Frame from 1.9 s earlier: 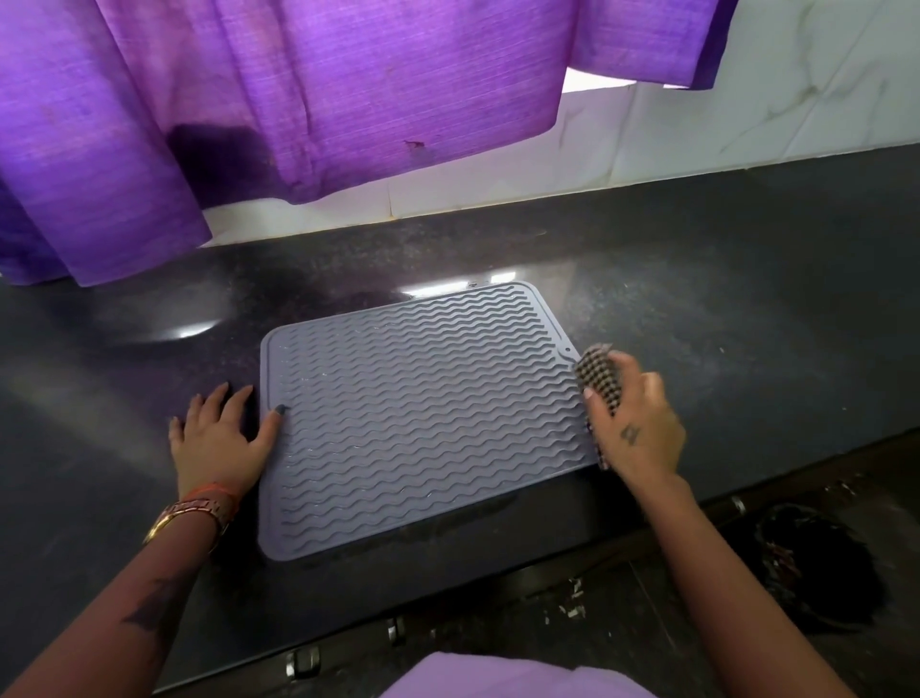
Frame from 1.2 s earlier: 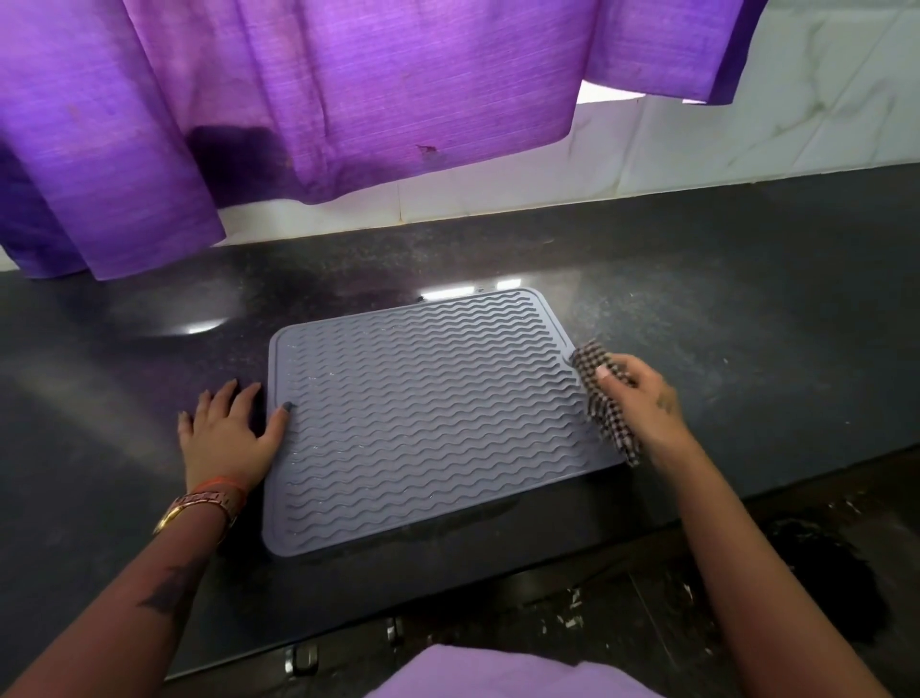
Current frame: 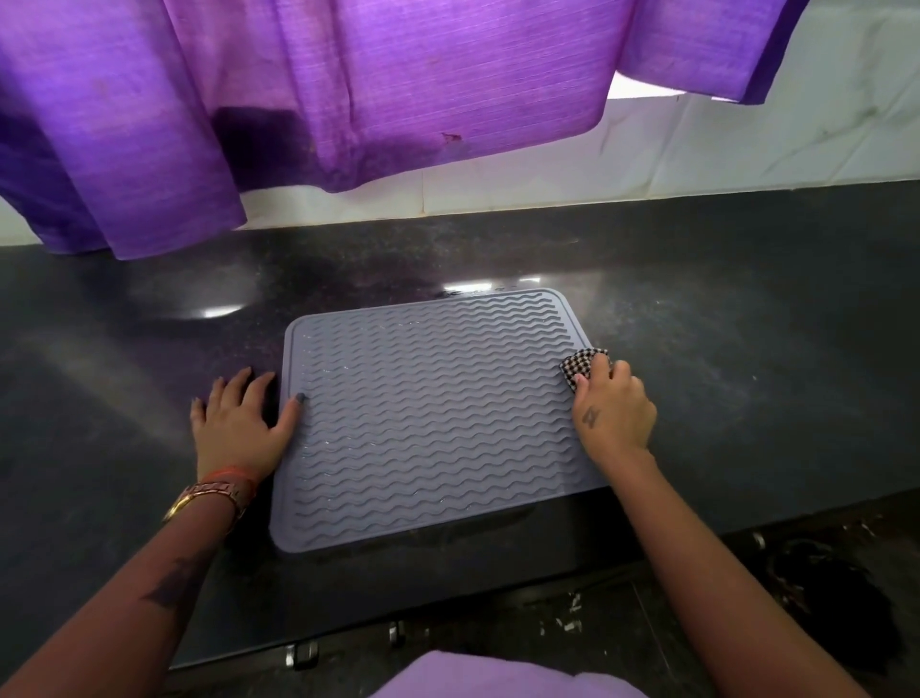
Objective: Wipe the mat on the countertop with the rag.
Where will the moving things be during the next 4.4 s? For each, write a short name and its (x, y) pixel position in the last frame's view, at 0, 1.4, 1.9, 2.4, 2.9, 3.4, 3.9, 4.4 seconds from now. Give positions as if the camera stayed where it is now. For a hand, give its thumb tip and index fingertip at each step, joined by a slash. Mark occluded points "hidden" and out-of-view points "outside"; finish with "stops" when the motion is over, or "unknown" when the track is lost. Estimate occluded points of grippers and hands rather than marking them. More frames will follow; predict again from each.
black-and-white checkered rag: (582, 370) (586, 384) (578, 391) (559, 368) (540, 353) (536, 322) (550, 316) (523, 312)
right hand: (581, 375)/(599, 366) (582, 394)/(605, 379) (574, 394)/(590, 376) (549, 373)/(572, 359) (527, 348)/(544, 331) (524, 320)/(543, 311) (535, 302)/(555, 294) (510, 324)/(527, 298)

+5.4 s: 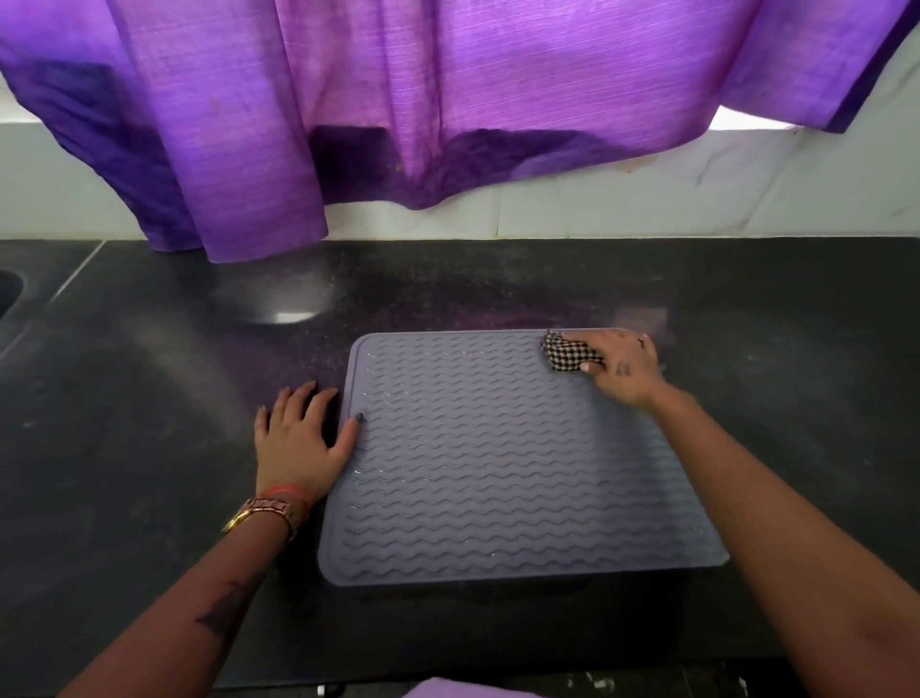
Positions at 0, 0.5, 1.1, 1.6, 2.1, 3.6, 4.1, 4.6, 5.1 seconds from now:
black-and-white checkered rag: (572, 353) (576, 338) (572, 354) (569, 349) (543, 342) (578, 331) (616, 329) (691, 336) (602, 359)
right hand: (585, 364)/(570, 334) (582, 352)/(587, 329) (582, 367)/(576, 342) (574, 360)/(567, 337) (536, 355)/(549, 328) (570, 339)/(585, 322) (609, 336)/(630, 320) (699, 286)/(667, 313) (597, 380)/(590, 344)

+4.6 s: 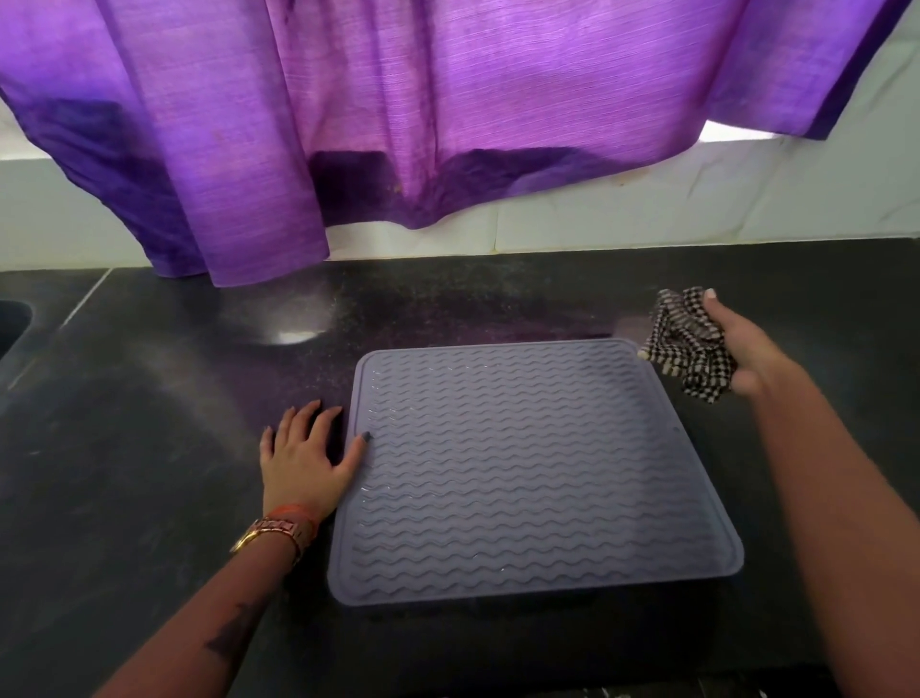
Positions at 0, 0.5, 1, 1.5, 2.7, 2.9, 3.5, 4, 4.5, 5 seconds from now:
black-and-white checkered rag: (689, 343) (602, 368) (604, 377) (628, 377) (500, 356) (495, 373) (503, 364) (492, 366) (467, 367) (444, 366)
right hand: (694, 293)/(665, 321) (598, 389)/(590, 353) (606, 389)/(590, 355) (634, 374)/(608, 351) (516, 368)/(491, 336) (479, 392)/(486, 357) (489, 377)/(504, 350) (474, 372)/(484, 348) (447, 377)/(461, 352) (428, 375)/(441, 352)

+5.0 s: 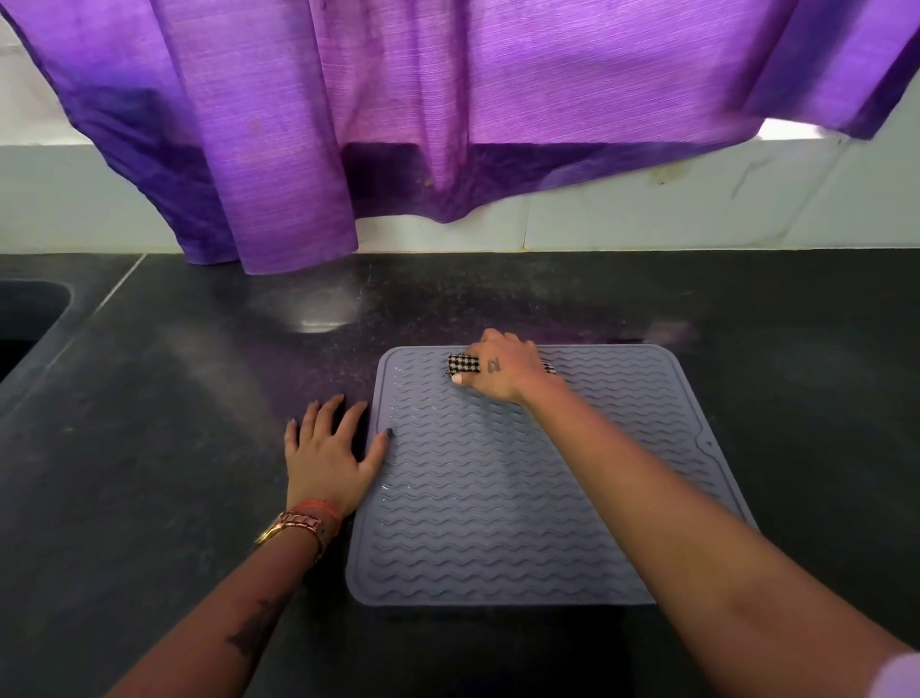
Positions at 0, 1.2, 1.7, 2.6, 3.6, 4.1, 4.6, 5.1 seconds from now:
black-and-white checkered rag: (469, 366) (545, 369) (464, 368) (424, 372) (431, 360) (408, 370) (462, 365) (431, 366)
right hand: (453, 374)/(466, 351) (526, 383)/(536, 352) (454, 384)/(453, 355) (417, 385)/(424, 356) (403, 360)/(420, 332) (407, 378)/(395, 348) (469, 364)/(445, 342) (437, 378)/(427, 347)

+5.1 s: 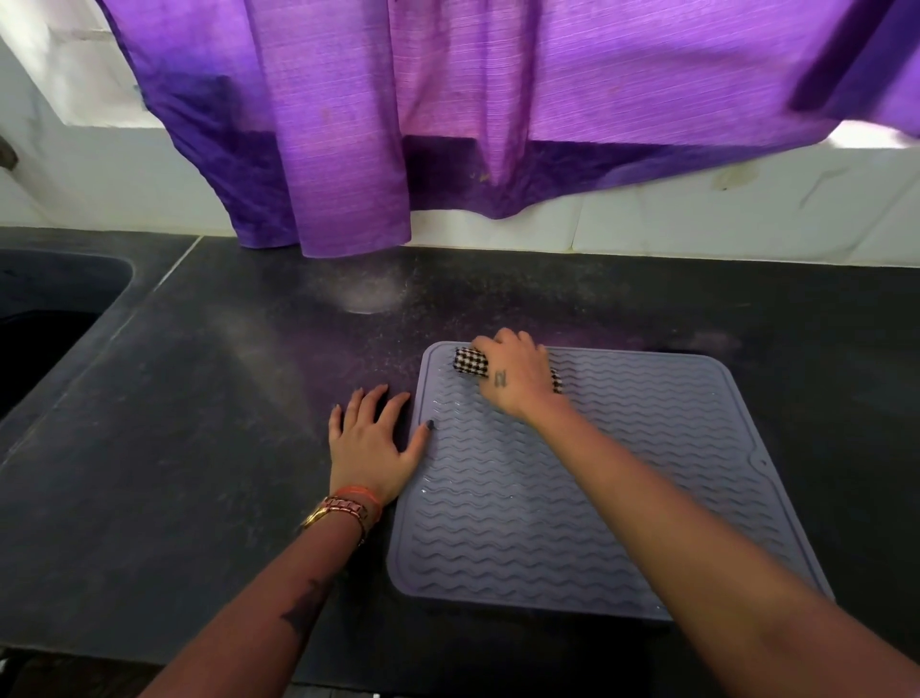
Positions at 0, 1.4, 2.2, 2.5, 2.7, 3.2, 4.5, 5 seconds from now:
black-and-white checkered rag: (476, 363) (457, 379) (503, 377) (464, 379) (455, 389) (475, 384) (483, 397) (510, 397)
right hand: (481, 376)/(473, 344) (464, 387)/(436, 360) (507, 384)/(484, 355) (473, 390)/(448, 360) (459, 395)/(434, 369) (478, 393)/(462, 368) (488, 405)/(470, 375) (509, 401)/(496, 375)

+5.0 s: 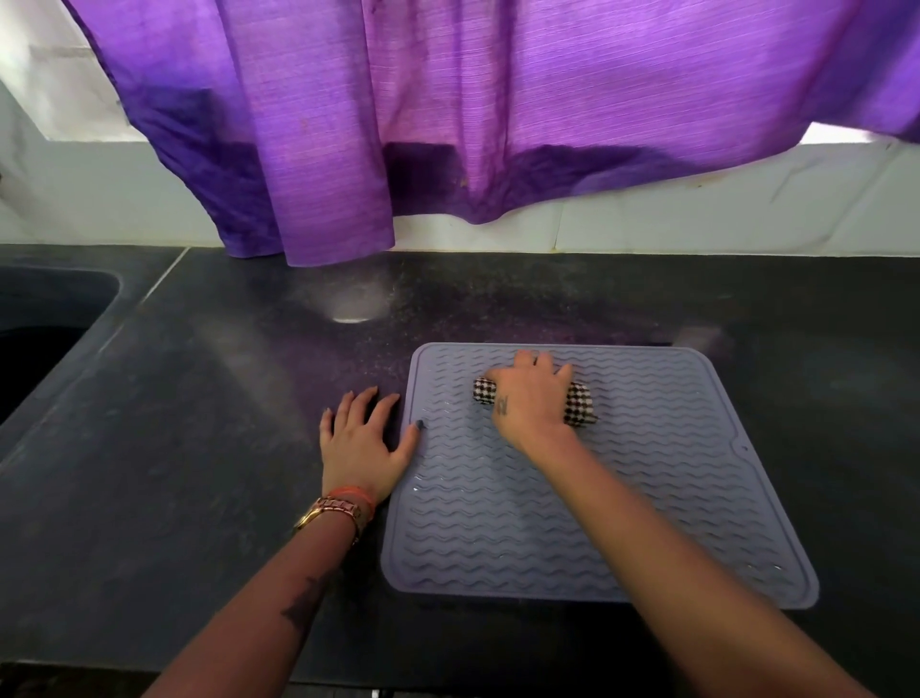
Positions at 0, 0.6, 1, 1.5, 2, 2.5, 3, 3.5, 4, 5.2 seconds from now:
black-and-white checkered rag: (497, 394) (454, 405) (502, 403) (444, 413) (464, 414) (507, 412) (437, 423) (463, 419) (515, 422) (513, 433)
right hand: (496, 398)/(484, 373) (455, 412)/(440, 384) (500, 412)/(488, 378) (446, 420)/(422, 393) (471, 426)/(450, 394) (510, 418)/(491, 385) (440, 430)/(419, 401) (468, 429)/(446, 398) (519, 425)/(501, 394) (519, 438)/(502, 404)

